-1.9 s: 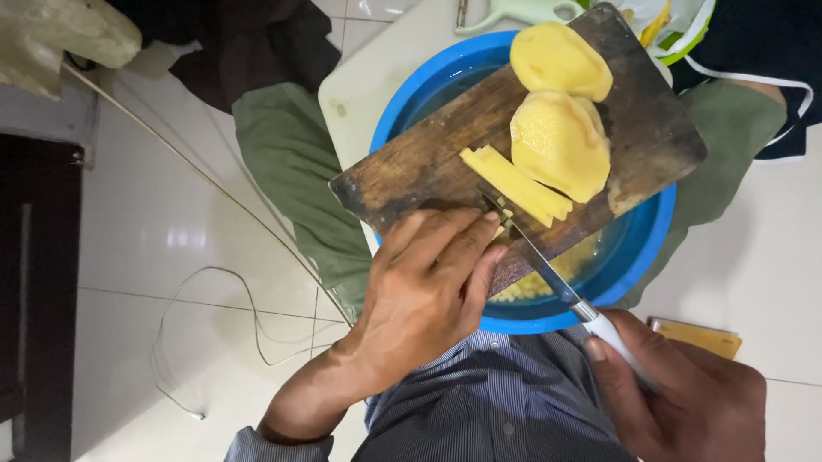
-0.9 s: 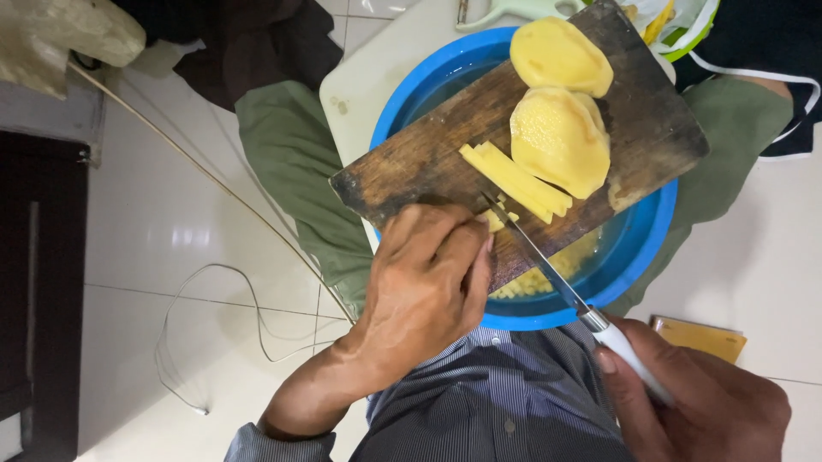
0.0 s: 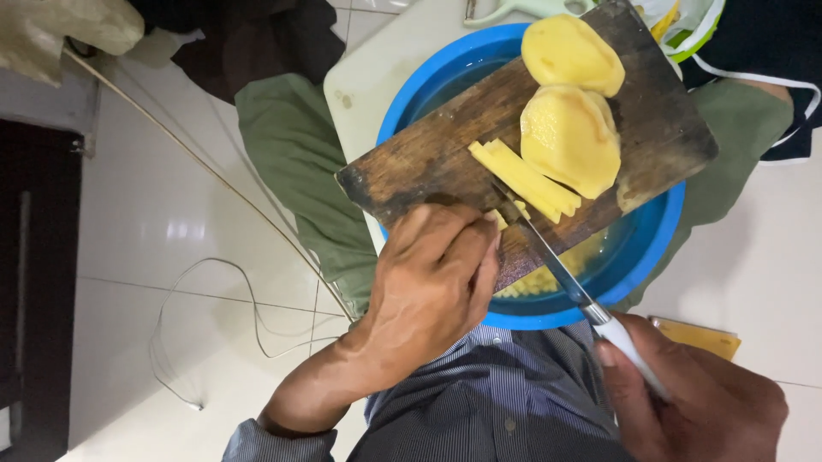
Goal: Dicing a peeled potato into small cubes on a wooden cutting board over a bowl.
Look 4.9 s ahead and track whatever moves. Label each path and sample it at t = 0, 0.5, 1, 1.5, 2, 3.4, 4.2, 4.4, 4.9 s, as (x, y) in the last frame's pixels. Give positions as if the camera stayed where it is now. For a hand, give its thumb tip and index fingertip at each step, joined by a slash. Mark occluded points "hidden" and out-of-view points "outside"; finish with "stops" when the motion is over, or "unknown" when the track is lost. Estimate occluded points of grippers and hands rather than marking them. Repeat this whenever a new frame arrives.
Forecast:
white-handled knife: (583, 300) (575, 310) (565, 296) (585, 299) (563, 303) (568, 312) (564, 314) (548, 304) (549, 300)
left hand: (493, 243)/(496, 223) (495, 242)/(494, 223) (498, 247)/(494, 216) (491, 244)/(491, 234) (489, 244)/(490, 228) (480, 255)/(477, 231) (480, 256)/(478, 230) (481, 259)/(477, 230) (477, 269)/(467, 233)
right hand: (614, 359)/(621, 321) (608, 372)/(602, 325) (598, 352)/(596, 310) (615, 360)/(613, 325) (598, 361)/(592, 315) (602, 373)/(603, 331) (597, 372)/(599, 336) (584, 354)/(575, 314) (583, 352)/(584, 316)

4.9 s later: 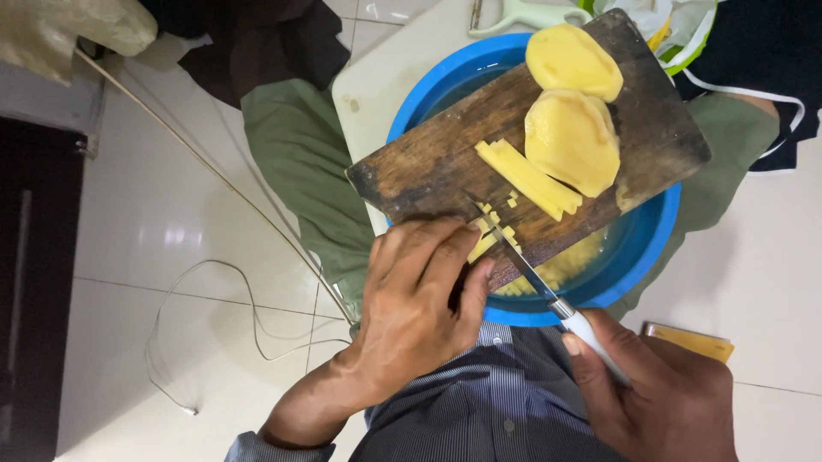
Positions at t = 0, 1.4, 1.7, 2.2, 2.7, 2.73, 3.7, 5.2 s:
white-handled knife: (551, 298) (563, 315) (552, 311) (546, 304) (563, 305) (563, 310) (557, 319) (548, 318)
pile of diced potato: (501, 226) (501, 226) (501, 226) (501, 226) (514, 234) (512, 237) (487, 244) (487, 244)
left hand: (485, 264)/(475, 229) (478, 257)/(477, 235) (480, 259)/(478, 234) (482, 265)/(472, 230) (476, 261)/(474, 242) (476, 261)/(473, 242) (473, 262)/(471, 247) (468, 268)/(466, 252)
right hand: (584, 347)/(584, 313) (596, 370)/(598, 334) (586, 366)/(579, 328) (581, 354)/(576, 319) (595, 359)/(596, 322) (593, 363)/(595, 327) (592, 374)/(596, 344) (580, 371)/(578, 335)

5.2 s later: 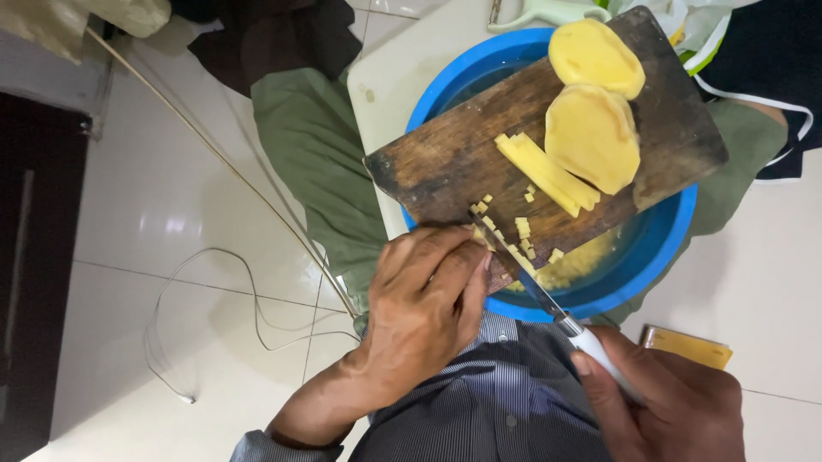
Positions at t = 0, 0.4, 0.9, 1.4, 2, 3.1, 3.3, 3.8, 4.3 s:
right hand: (590, 368)/(588, 332) (589, 351)/(583, 323) (592, 366)/(593, 335) (588, 345)/(589, 309) (602, 374)/(603, 339) (603, 350)/(605, 315) (598, 354)/(600, 322) (593, 350)/(594, 320) (589, 355)/(591, 325)

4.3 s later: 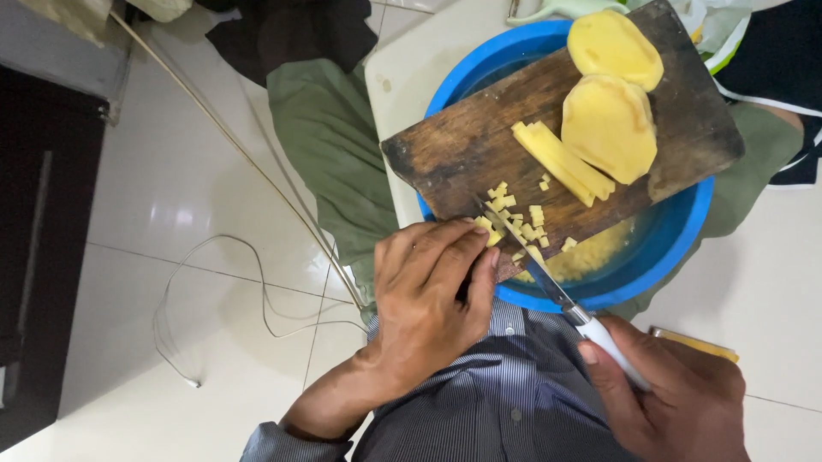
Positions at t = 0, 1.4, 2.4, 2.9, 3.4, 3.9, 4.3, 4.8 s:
left hand: (492, 255)/(488, 232) (489, 255)/(484, 233) (484, 257)/(482, 236) (480, 257)/(479, 239) (481, 259)/(479, 238) (478, 260)/(475, 245) stops
right hand: (598, 351)/(600, 321) (616, 354)/(612, 320) (607, 343)/(602, 310) (613, 355)/(612, 318) (612, 361)/(611, 322) (609, 352)/(605, 309) (597, 348)/(590, 304) (602, 348)/(591, 307)

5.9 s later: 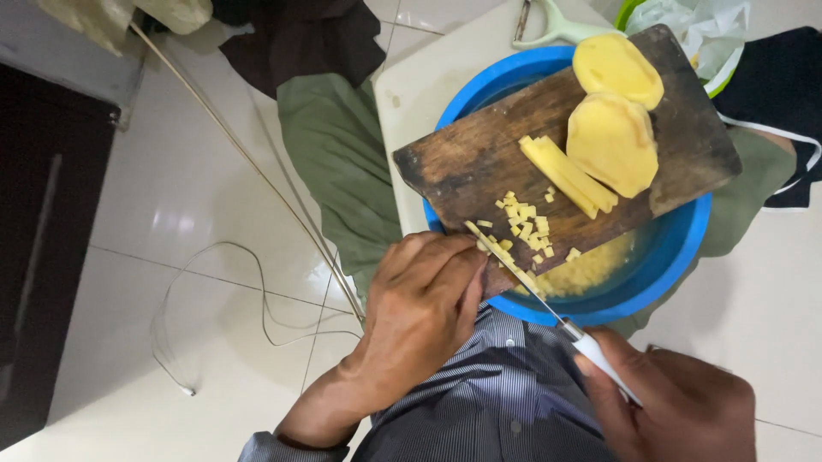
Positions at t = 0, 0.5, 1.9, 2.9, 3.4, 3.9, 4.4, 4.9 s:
white-handled knife: (557, 317) (572, 310) (675, 308) (728, 273) (724, 261) (656, 240) (641, 236) (685, 264)
pile of diced potato: (524, 227) (524, 227) (524, 227) (524, 227) (524, 227) (524, 227) (542, 236) (565, 275)
left hand: (478, 271)/(481, 248) (481, 270)/(477, 236) (484, 261)/(483, 242) (520, 266)/(508, 228) (527, 275)/(480, 217) (530, 281)/(497, 202) (520, 299)/(542, 249) (546, 317)/(559, 293)
right hand: (601, 371)/(593, 329) (610, 361)/(602, 323) (731, 339)/(709, 293) (777, 303)/(783, 266) (762, 303)/(765, 272) (691, 274)/(703, 247) (693, 266)/(687, 231) (737, 287)/(727, 251)

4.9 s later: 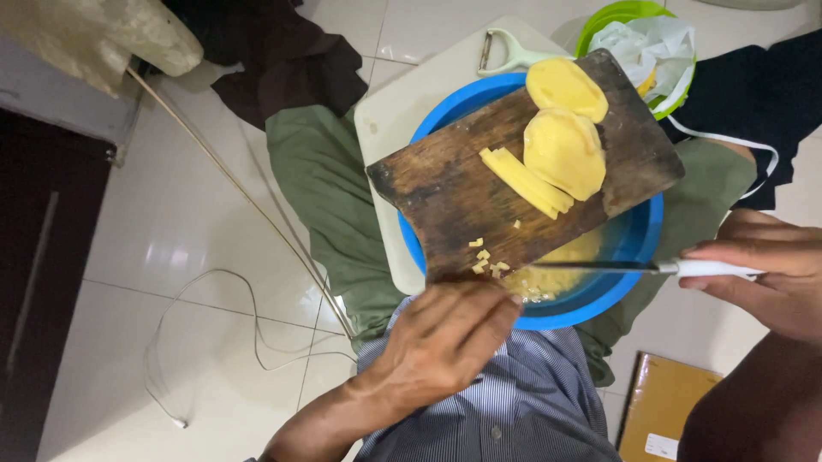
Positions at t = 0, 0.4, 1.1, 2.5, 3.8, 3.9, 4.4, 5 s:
white-handled knife: (646, 267) (619, 239) (643, 271) (671, 251) (700, 304) (692, 307) (674, 320) (654, 325)
bunch of long potato strips: (527, 181) (527, 181) (527, 181) (527, 181) (550, 228) (552, 224) stops
pile of diced potato: (527, 278) (557, 278) stops
left hand: (507, 317)/(516, 294) (488, 293)/(498, 251) (522, 318)/(528, 305) (520, 312)/(537, 299) (511, 236)/(535, 218) (511, 239)/(530, 218) (521, 247)/(535, 222) (522, 249)/(545, 213)
right hand: (694, 287)/(681, 253) (662, 268)/(657, 231) (694, 280)/(685, 249) (722, 262)/(717, 235) (737, 348)/(733, 330) (727, 356)/(730, 333) (696, 364)/(701, 342) (691, 379)/(700, 353)

